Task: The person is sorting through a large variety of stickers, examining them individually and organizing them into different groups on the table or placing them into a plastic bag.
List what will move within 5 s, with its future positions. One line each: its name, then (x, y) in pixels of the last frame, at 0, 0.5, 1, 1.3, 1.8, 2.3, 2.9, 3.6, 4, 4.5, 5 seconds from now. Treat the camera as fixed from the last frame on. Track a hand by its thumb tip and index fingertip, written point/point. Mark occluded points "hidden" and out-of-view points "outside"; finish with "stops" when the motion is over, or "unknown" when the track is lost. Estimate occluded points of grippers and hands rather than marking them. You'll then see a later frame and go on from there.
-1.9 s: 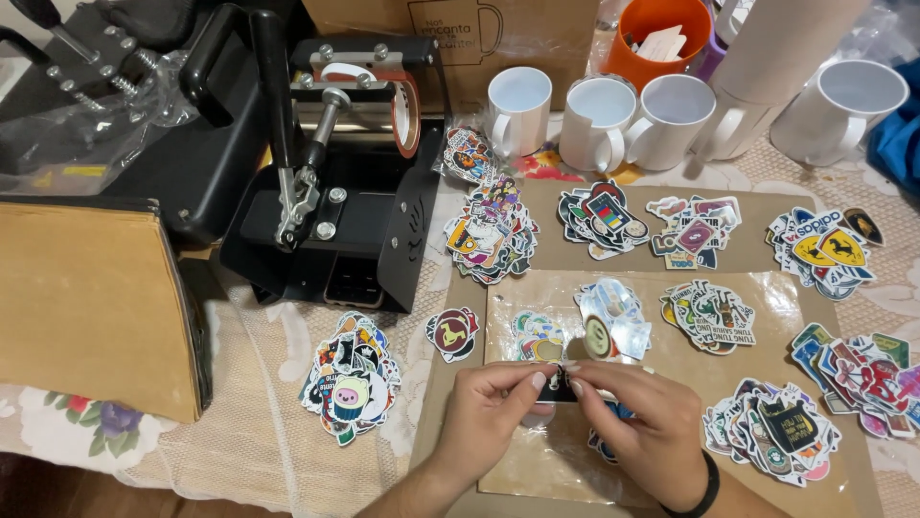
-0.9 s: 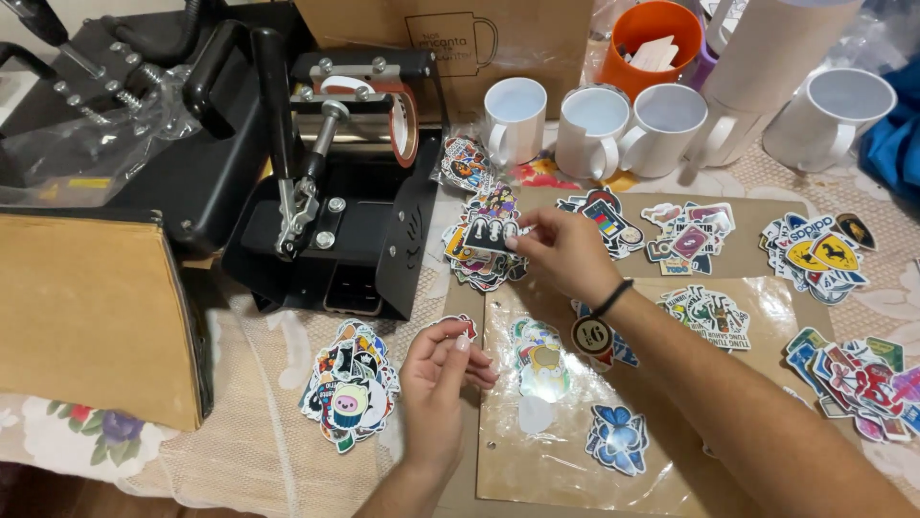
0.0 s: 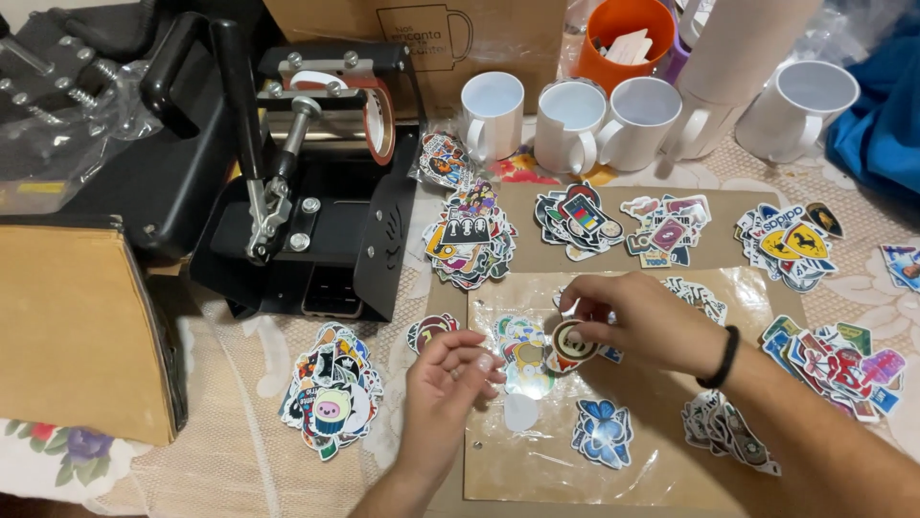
round cream and brown 9¾ sticker: (574, 341) (556, 391) (585, 369) (551, 372) (560, 384) (537, 374) (460, 328) (469, 335) (480, 338) (540, 374) (490, 272)
dark blue crest sticker: (520, 413) hidden hidden hidden hidden hidden hidden (527, 422) (580, 433) (570, 397) (497, 276)
left hand: (487, 362)/(486, 341) (530, 406)/(536, 385) (515, 399)/(515, 395) (528, 399)/(533, 381) (532, 398)/(534, 388) (516, 385)/(512, 357) (443, 335)/(430, 324) (458, 343)/(450, 329) (464, 344)/(455, 331) (514, 378)/(509, 364) (484, 290)/(478, 269)
right hand: (573, 331)/(566, 315) (565, 374)/(562, 366) (587, 351)/(577, 343) (566, 365)/(565, 353) (564, 370)/(551, 364) (549, 371)/(553, 360) (521, 441)/(520, 425) (566, 450)/(554, 437) (628, 456)/(607, 453) (610, 431)/(595, 418) (567, 375)/(553, 367)

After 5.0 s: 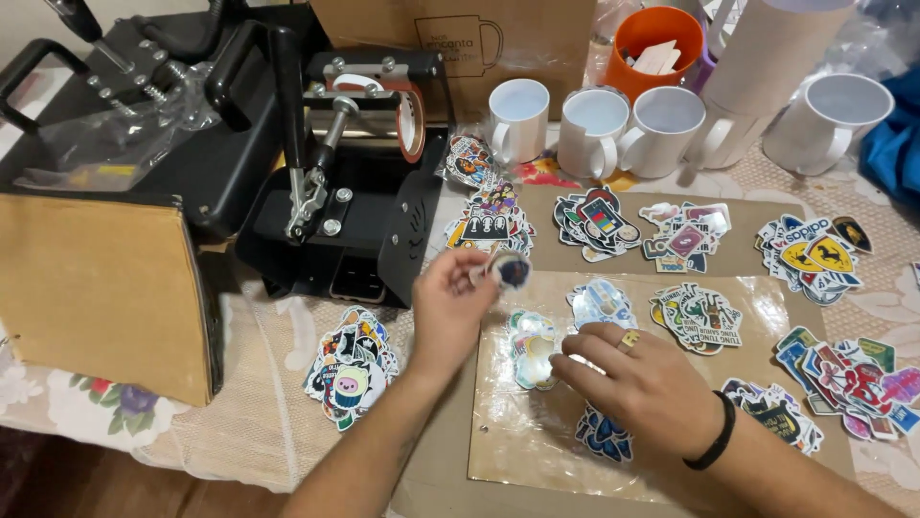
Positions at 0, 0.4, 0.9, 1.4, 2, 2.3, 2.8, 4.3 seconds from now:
dark blue crest sticker: (513, 272) (504, 250) (495, 228) stops
pink-faced Finn cartoon sticker: (349, 384) (349, 384) (349, 384) (342, 385) (328, 376) (309, 364) (312, 335) (511, 365)
handful of assorted stickers: hidden hidden (366, 371) (357, 369) (360, 377) (346, 374) (351, 350) (554, 387)
black cat sticker: hidden hidden hidden hidden hidden (361, 322) (793, 387) (766, 428)
round River Plate logo sticker: hidden hidden hidden hidden hidden hidden (370, 350) (576, 386)
left hand: (500, 284)/(495, 264) (483, 230)/(480, 203) (363, 380)/(353, 342) (364, 404)/(337, 340) (341, 395)/(339, 340) (328, 383)/(317, 328) (325, 358)/(317, 312) (540, 376)/(558, 358)
right hand: (573, 370)/(560, 361) (594, 381)/(590, 367) (462, 416)/(446, 408) (367, 385)/(354, 323) (370, 356)/(360, 334) (387, 335)/(380, 337) (819, 411)/(814, 397) (586, 393)/(568, 381)

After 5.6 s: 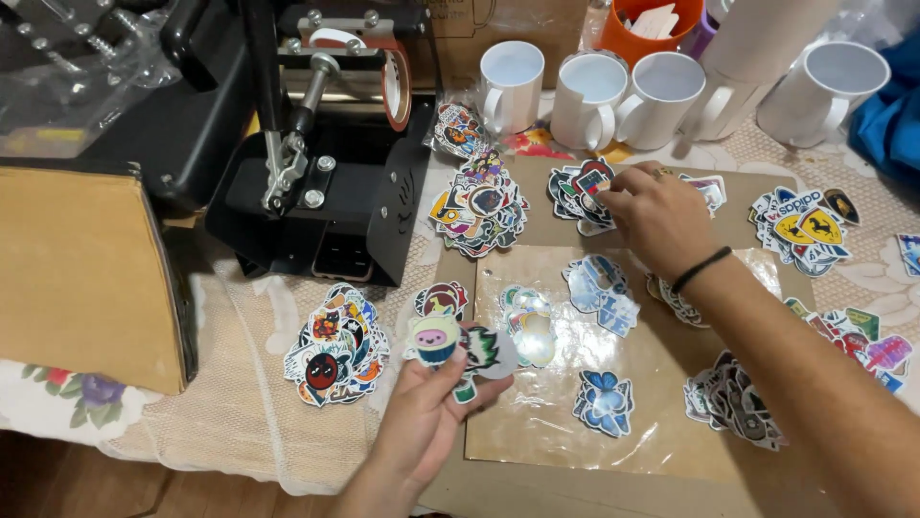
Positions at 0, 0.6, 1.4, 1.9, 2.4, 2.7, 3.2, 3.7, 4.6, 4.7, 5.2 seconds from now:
pink-faced Finn cartoon sticker: (434, 340) (533, 300) (530, 317) (609, 437) (601, 411) (523, 333) (437, 246) (511, 272) (474, 178) stops
handful of assorted stickers: (482, 354) (565, 323) (565, 347) (612, 467) (608, 446) (553, 367) (471, 276) (518, 318) (490, 264) (483, 260) (481, 270)
round River Plate logo sticker: (499, 355) (597, 327) (628, 329) (656, 286) (780, 248) (824, 221) (544, 261) (463, 217) stops
left hand: (463, 351)/(472, 327) (561, 320)/(558, 311) (559, 342)/(557, 333) (604, 460)/(614, 456) (599, 441)/(620, 424) (545, 363)/(563, 343) (458, 269)/(473, 244) (533, 295)/(534, 263) (479, 249)/(487, 246) (462, 237)/(482, 243) (445, 238)/(488, 236)
right hand: (611, 207)/(599, 202) (606, 334)/(603, 317) (664, 355)/(653, 343) (684, 306)/(690, 296) (813, 255)/(829, 248) (851, 232)/(868, 227) (571, 259)/(570, 243) (548, 295)/(521, 277) (486, 192)/(471, 174) (487, 221)/(461, 214) (484, 264)/(470, 242)

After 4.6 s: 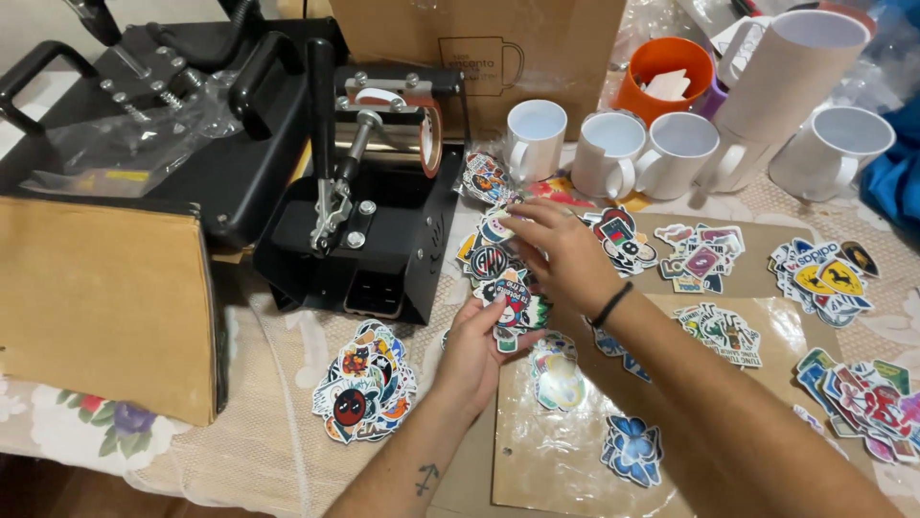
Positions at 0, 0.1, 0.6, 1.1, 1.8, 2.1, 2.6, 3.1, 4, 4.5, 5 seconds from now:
handful of assorted stickers: (515, 309) (509, 306) (507, 315) (504, 306) (511, 297) (515, 307) (493, 301) (497, 302) (498, 296) (515, 316) (533, 310)
red and blue cartoon sticker: hidden hidden hidden hidden (532, 281) (542, 291) (592, 291) (704, 264) stops
green-haired Joker sticker: hidden hidden hidden hidden (533, 305) (540, 306) (518, 297) (523, 301) (497, 245) stops
eight-ball sticker: hidden hidden hidden hidden (491, 295) (498, 299) (479, 295) (481, 296) (484, 287) (515, 287) (617, 243)
orange and dark green sticker: hidden hidden hidden hidden hidden hidden hidden hidden (505, 290) (522, 297) (539, 303)
left hand: (505, 295)/(512, 292) (489, 283)/(507, 289) (472, 283)/(513, 282) (471, 284)/(507, 283) (525, 308)/(515, 286) (533, 314)/(523, 287) (515, 305)/(500, 287) (517, 309)/(503, 294) (514, 311)/(503, 280) (524, 309)/(529, 286) (531, 319)/(531, 295)
right hand: (513, 241)/(499, 223) (515, 269)/(490, 262) (510, 309)/(498, 288) (520, 303)/(518, 303) (549, 268)/(544, 279) (544, 275)/(537, 288) (596, 265)/(597, 251) (758, 197)/(749, 211) (509, 228)/(524, 212) (536, 302)/(521, 286) (624, 250)/(612, 241)

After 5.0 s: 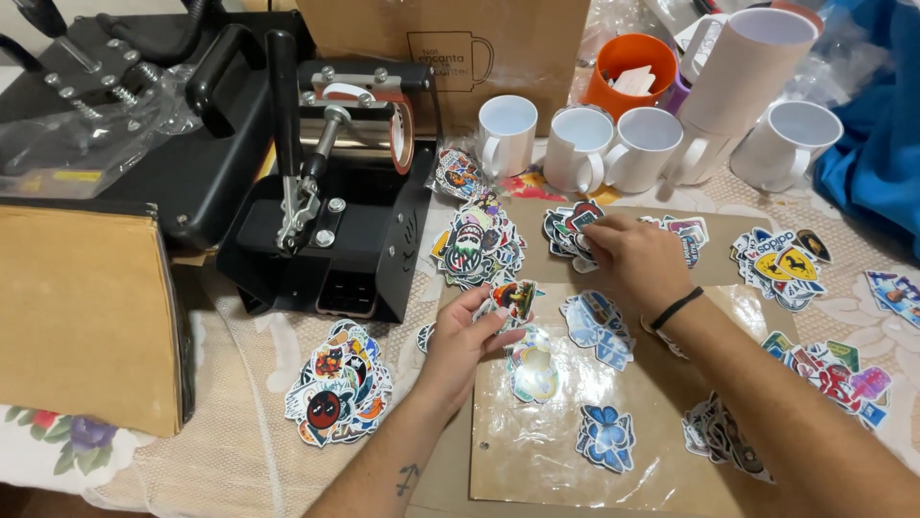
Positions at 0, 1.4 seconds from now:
orange and dark green sticker: (512, 299) (501, 206)
right hand: (594, 244)/(582, 236) (515, 232)/(500, 212)

